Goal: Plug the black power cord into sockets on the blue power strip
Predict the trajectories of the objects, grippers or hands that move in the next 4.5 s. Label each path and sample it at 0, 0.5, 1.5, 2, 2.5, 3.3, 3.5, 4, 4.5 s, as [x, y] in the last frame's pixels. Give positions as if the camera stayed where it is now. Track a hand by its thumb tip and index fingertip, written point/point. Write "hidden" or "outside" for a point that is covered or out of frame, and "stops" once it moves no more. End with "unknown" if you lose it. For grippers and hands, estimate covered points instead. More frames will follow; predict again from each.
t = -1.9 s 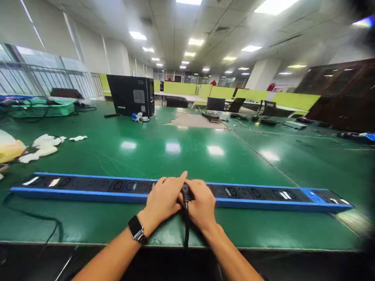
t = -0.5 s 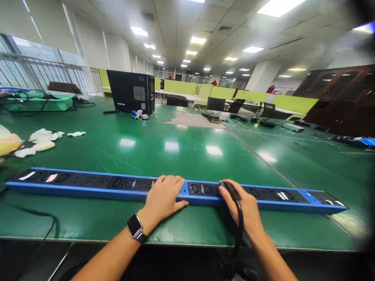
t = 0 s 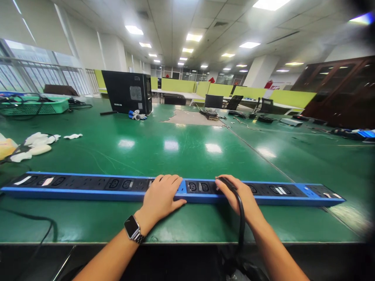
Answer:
black power cord with plug: [229, 185] [229, 188] [229, 189] [226, 192] [223, 191] [187, 186] [187, 188] [182, 192] [125, 178]
left hand: [185, 200]/[183, 182] [185, 199]/[184, 182] [185, 199]/[184, 181] [184, 200]/[184, 181] [183, 202]/[183, 181] [178, 195]/[175, 169] [174, 194]/[177, 169] [179, 195]/[188, 182] [135, 175]/[133, 164]
right hand: [216, 182]/[216, 181] [217, 184]/[219, 181] [216, 188]/[218, 181] [213, 188]/[216, 181] [212, 188]/[215, 182] [177, 184]/[181, 179] [178, 186]/[182, 181] [204, 186]/[206, 179] [214, 184]/[211, 179]

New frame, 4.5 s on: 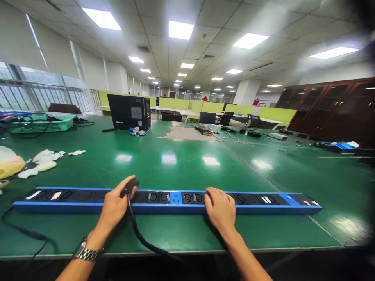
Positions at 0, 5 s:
black power cord with plug: [129, 190] [180, 200]
left hand: [138, 186]/[136, 177] [178, 199]/[184, 189]

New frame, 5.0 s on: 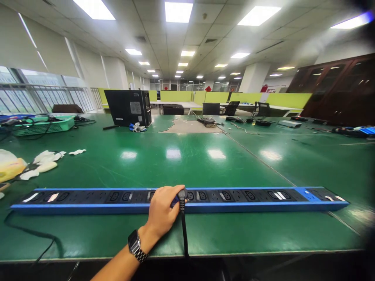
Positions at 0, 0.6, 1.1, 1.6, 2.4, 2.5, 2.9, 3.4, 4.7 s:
black power cord with plug: [182, 199] [221, 197] [222, 199] [222, 199] [223, 198] [223, 200] [224, 202] [223, 192] [134, 183]
left hand: [180, 199]/[185, 187] [216, 196]/[218, 190] [194, 211]/[184, 188] [194, 210]/[182, 192] [216, 205]/[215, 185] [219, 202]/[221, 190] [218, 199]/[221, 192] [220, 184]/[221, 175] [148, 178]/[146, 172]

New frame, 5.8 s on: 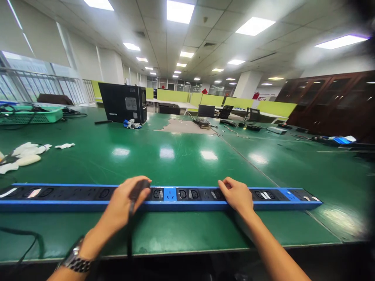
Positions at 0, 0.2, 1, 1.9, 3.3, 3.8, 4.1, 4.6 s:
black power cord with plug: [135, 193] [169, 196] [205, 195] [214, 199] [181, 179] [170, 195] [170, 194] [166, 192]
left hand: [148, 188]/[149, 182] [174, 194]/[172, 190] [205, 193]/[206, 186] [212, 201]/[213, 186] [188, 177]/[188, 171] [175, 196]/[176, 186] [175, 193]/[174, 189] [171, 189]/[169, 180]

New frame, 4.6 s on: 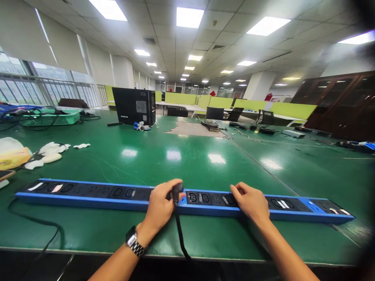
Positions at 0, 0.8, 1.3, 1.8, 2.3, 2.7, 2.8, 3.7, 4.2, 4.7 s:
black power cord with plug: [176, 194] [135, 197] [181, 198] [182, 197] [227, 194] [226, 196] [227, 198] [227, 205] [222, 202] [226, 208]
left hand: [181, 191]/[179, 181] [147, 193]/[146, 184] [184, 199]/[184, 188] [175, 200]/[179, 181] [184, 206]/[184, 187] [183, 205]/[184, 191] [184, 205]/[185, 192] [187, 198]/[187, 194] [198, 204]/[199, 192] [235, 204]/[229, 193]
right hand: [232, 186]/[234, 193] [232, 186]/[234, 194] [232, 186]/[235, 194] [185, 213]/[188, 185] [223, 192]/[220, 188] [219, 196]/[216, 189] [220, 197]/[218, 189] [220, 201]/[214, 190] [225, 212]/[226, 189] [226, 212]/[228, 192]

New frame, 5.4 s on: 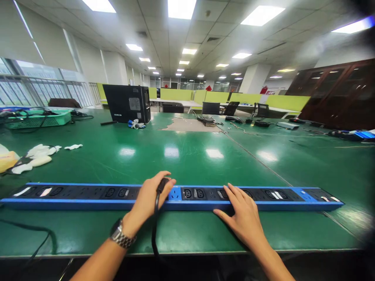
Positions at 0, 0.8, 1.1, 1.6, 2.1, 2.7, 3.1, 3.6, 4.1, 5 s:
black power cord with plug: [161, 187] [174, 198] [176, 197] [177, 197] [119, 191] [132, 198] [140, 185] [176, 196] [179, 196] [220, 196]
left hand: [173, 179]/[172, 178] [181, 192]/[177, 192] [173, 209]/[171, 179] [179, 198]/[182, 187] [130, 188]/[129, 180] [137, 201]/[138, 182] [148, 184]/[148, 175] [172, 200]/[177, 185] [168, 203]/[172, 177] [172, 208]/[173, 178]
right hand: [215, 207]/[223, 187] [215, 208]/[223, 188] [216, 208]/[223, 188] [192, 197]/[194, 186] [193, 196]/[194, 187] [193, 196]/[194, 187] [193, 196]/[194, 187] [193, 195]/[194, 187] [180, 196]/[179, 185] [212, 196]/[211, 187]

